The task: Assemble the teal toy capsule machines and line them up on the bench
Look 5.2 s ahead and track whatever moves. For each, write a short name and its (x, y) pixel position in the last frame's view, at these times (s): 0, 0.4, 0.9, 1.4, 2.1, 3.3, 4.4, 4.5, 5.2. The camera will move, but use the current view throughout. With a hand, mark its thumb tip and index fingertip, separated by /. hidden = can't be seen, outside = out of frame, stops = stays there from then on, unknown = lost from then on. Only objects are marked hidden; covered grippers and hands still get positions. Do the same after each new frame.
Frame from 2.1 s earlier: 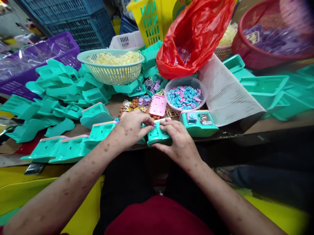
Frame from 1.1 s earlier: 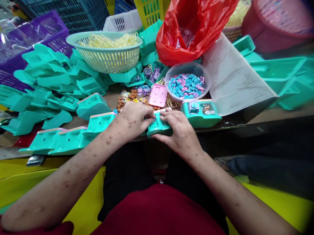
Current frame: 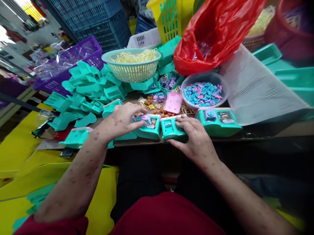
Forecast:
small purple dispenser housing: (146, 120) (168, 123) (171, 125) (170, 124) hidden hidden (168, 124) stops
small pink round knob: (145, 117) (167, 121) (171, 123) (170, 122) hidden hidden (167, 122) stops
left hand: (146, 121)/(147, 113) (168, 124)/(169, 117) (173, 126)/(174, 120) (172, 128)/(176, 120) (169, 127)/(176, 126) unknown
right hand: (169, 139)/(174, 125) (169, 139)/(175, 125) (169, 139)/(175, 125) (169, 139)/(174, 125) (169, 138)/(176, 123) (171, 138)/(174, 125) (170, 138)/(172, 119) (171, 138)/(171, 119) (169, 137)/(170, 116)

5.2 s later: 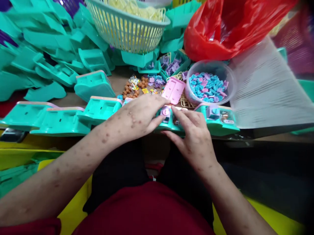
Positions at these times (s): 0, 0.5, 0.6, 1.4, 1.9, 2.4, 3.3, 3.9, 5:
left hand: (166, 116)/(171, 108) (166, 114)/(171, 109) (166, 113)/(172, 109) (168, 112)/(171, 109) (163, 114)/(169, 109) (163, 114)/(170, 103) (158, 117)/(162, 112) (158, 119)/(163, 116) (165, 137)/(166, 122)
right hand: (165, 131)/(172, 107) (165, 131)/(174, 107) (165, 131)/(174, 106) (166, 131)/(168, 109) (166, 131)/(167, 114) (165, 130)/(171, 106) (165, 129)/(170, 104) (165, 129)/(171, 105) (164, 129)/(169, 112)

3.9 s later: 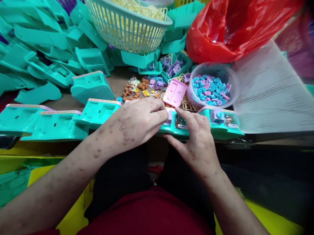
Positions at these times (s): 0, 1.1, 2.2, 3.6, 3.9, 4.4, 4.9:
teal toy capsule machine with pink roof: (174, 123) (173, 123) (183, 122) (188, 86) (185, 72) (175, 80) (178, 129)
small purple dispenser housing: (168, 117) (167, 117) (173, 121) (173, 79) (166, 72) (162, 75) (173, 123)
small pink round knob: hidden (167, 115) hidden hidden hidden hidden (174, 120)
left hand: (161, 124)/(166, 120) (169, 143)/(169, 126) (164, 133)/(166, 127) (168, 104)/(165, 102) (166, 97)/(152, 92) (154, 92)/(134, 84) (127, 121)/(136, 118)
right hand: (167, 133)/(175, 108) (167, 133)/(173, 115) (182, 129)/(191, 100) (179, 96)/(208, 45) (181, 88)/(201, 20) (164, 95)/(194, 33) (174, 142)/(179, 111)

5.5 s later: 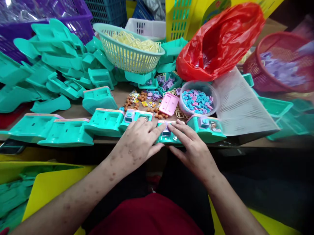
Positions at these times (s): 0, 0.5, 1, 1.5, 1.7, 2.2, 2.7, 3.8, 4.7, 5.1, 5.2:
small pink round knob: hidden hidden hidden (166, 125) (155, 126) (168, 125) (169, 126) (169, 127) (170, 127) hidden hidden
left hand: (160, 143)/(165, 125) (160, 143)/(165, 126) (161, 145)/(166, 130) (150, 138)/(167, 123) (157, 128)/(162, 121) (165, 130)/(170, 128) (167, 130)/(169, 129) (170, 138)/(172, 133) (171, 130)/(169, 128) (170, 131)/(169, 131) (170, 131)/(169, 132)
right hand: (172, 144)/(168, 124) (171, 144)/(165, 125) (168, 143)/(163, 125) (165, 148)/(167, 123) (166, 145)/(171, 121) (170, 146)/(174, 123) (170, 145)/(176, 122) (170, 145)/(176, 121) (169, 145)/(179, 120) (169, 146)/(185, 118) (169, 145)/(185, 118)

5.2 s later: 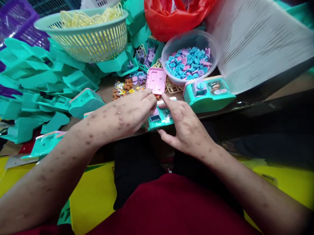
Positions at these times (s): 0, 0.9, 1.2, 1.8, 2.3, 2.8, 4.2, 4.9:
teal toy capsule machine with pink roof: (160, 115) (161, 123) (159, 119) (161, 123) (152, 150) hidden (145, 173) (148, 165)
small purple dispenser housing: (154, 114) (156, 115) (153, 113) (153, 122) (148, 156) (103, 218) (151, 156) (148, 149)
small pink round knob: hidden hidden (152, 112) (152, 121) (143, 166) hidden (147, 159) (143, 154)
left hand: (153, 113)/(155, 115) (154, 113)/(150, 115) (157, 117)/(157, 107) (155, 126)/(157, 115) (153, 162)/(134, 134) outside/(107, 128) (138, 163)/(138, 141) (145, 162)/(137, 135)
right hand: (162, 129)/(162, 92) (162, 130)/(161, 94) (161, 129)/(162, 93) (159, 137)/(170, 99) (159, 154)/(170, 108) (139, 207)/(149, 137) unknown

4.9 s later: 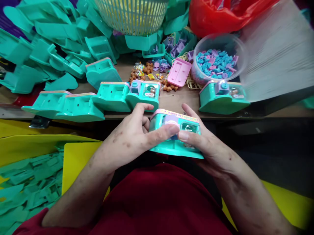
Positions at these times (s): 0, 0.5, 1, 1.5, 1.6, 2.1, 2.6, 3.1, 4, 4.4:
teal toy capsule machine with pink roof: (177, 134) (174, 136) (178, 133) (175, 137) (173, 137) (182, 132) (177, 127) (192, 97) stops
small purple dispenser housing: (171, 125) (169, 128) (171, 125) (166, 128) (165, 128) (171, 133) (166, 122) (185, 88) stops
small pink round knob: (172, 125) (170, 122) (172, 123) (167, 126) (165, 125) (170, 138) (166, 123) (186, 85) stops
teal toy capsule machine with blue knob: (144, 95) (144, 95) (144, 95) (144, 95) (144, 95) (144, 95) (144, 95) (144, 95) (159, 96) (159, 97)
empty teal machine shell with pink trim: (112, 96) (112, 96) (112, 96) (112, 96) (112, 96) (112, 96) (112, 96) (112, 96) (117, 95) (125, 97)
left hand: (176, 130)/(158, 113) (165, 123)/(156, 116) (159, 148)/(170, 135) (159, 155)/(170, 142) (160, 153)/(170, 142) (166, 142)/(158, 100) (167, 118)/(161, 113) (186, 125)/(178, 100) (150, 105)/(143, 80) (116, 105)/(121, 92)
right hand: (174, 132)/(185, 107) (173, 125)/(178, 112) (179, 117)/(185, 107) (179, 120)/(176, 116) (182, 118)/(176, 115) (206, 112)/(203, 89) (179, 144)/(194, 107) (193, 119)/(219, 97) (179, 118)/(190, 95) (159, 114)/(156, 97)

